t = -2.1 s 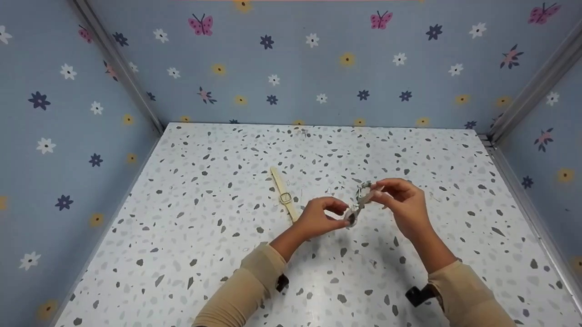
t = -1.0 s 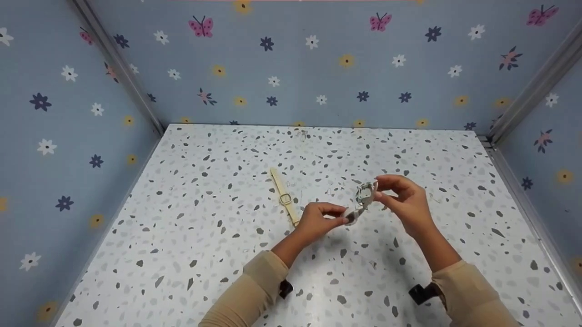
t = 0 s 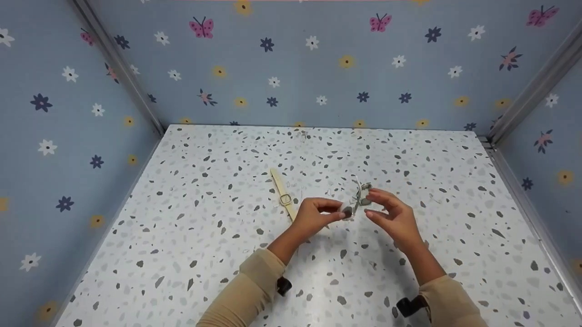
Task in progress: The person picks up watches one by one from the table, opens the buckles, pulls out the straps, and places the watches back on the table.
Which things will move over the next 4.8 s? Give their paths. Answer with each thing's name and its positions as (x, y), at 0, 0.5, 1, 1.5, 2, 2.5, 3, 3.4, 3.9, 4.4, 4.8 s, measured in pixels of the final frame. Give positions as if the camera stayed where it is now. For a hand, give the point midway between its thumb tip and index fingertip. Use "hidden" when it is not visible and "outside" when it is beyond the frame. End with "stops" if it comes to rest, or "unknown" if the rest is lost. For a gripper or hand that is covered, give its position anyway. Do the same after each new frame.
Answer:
left hand: (338, 206) (337, 206) (338, 207) (338, 205) (339, 204) (338, 204) (333, 201) (331, 199) stops
right hand: (361, 199) (350, 203) (348, 204) (349, 203) (346, 204) stops

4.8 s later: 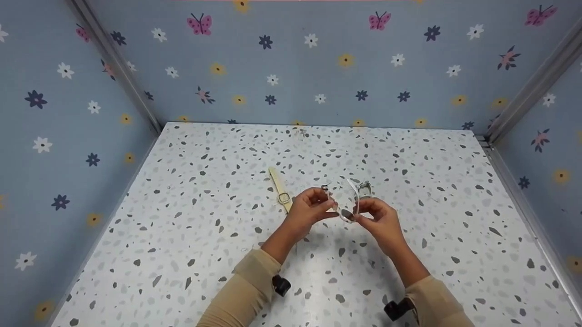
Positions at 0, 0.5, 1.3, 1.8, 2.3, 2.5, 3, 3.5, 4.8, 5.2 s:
white strap watch: (346, 213) (348, 214) (352, 209) (352, 214) (354, 219) (353, 220) (349, 224) (347, 226) (334, 208) (331, 203)
left hand: (326, 197) (323, 200) (321, 210) (342, 213) (345, 215) (344, 213) (342, 210) (341, 211) (326, 194) (322, 189)
right hand: (347, 206) (353, 202) (358, 194) (354, 197) (353, 198) (355, 196) (350, 198) (348, 201) (367, 199) (374, 198)

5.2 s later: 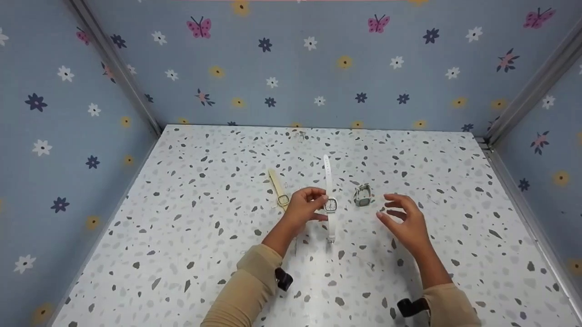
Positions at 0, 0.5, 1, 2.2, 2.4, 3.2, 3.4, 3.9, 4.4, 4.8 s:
white strap watch: (330, 205) (326, 197) (323, 195) (316, 201) stops
left hand: (321, 191) (316, 185) (314, 183) (304, 190) (304, 190) (310, 188) (313, 190) (319, 192) (322, 195) (317, 197)
right hand: (374, 200) (375, 199) (375, 199) (373, 190) (373, 188) (368, 187) (368, 185) (365, 183) stops

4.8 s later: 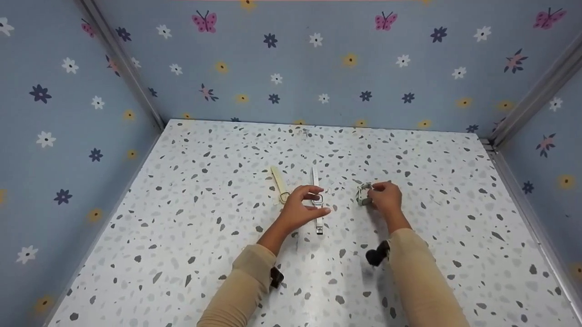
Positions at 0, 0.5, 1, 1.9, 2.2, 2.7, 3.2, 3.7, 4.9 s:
pale green strap watch: (364, 193) (364, 195) (362, 198) (357, 198) (353, 199) (350, 200) (349, 202) (349, 203) (349, 208)
left hand: (319, 195) (321, 194) (322, 194) (331, 195) (336, 196) (337, 196) (337, 200) stops
right hand: (365, 185) (366, 188) (363, 191) (359, 192) (355, 193) (351, 195) (349, 197) (353, 195) (350, 206)

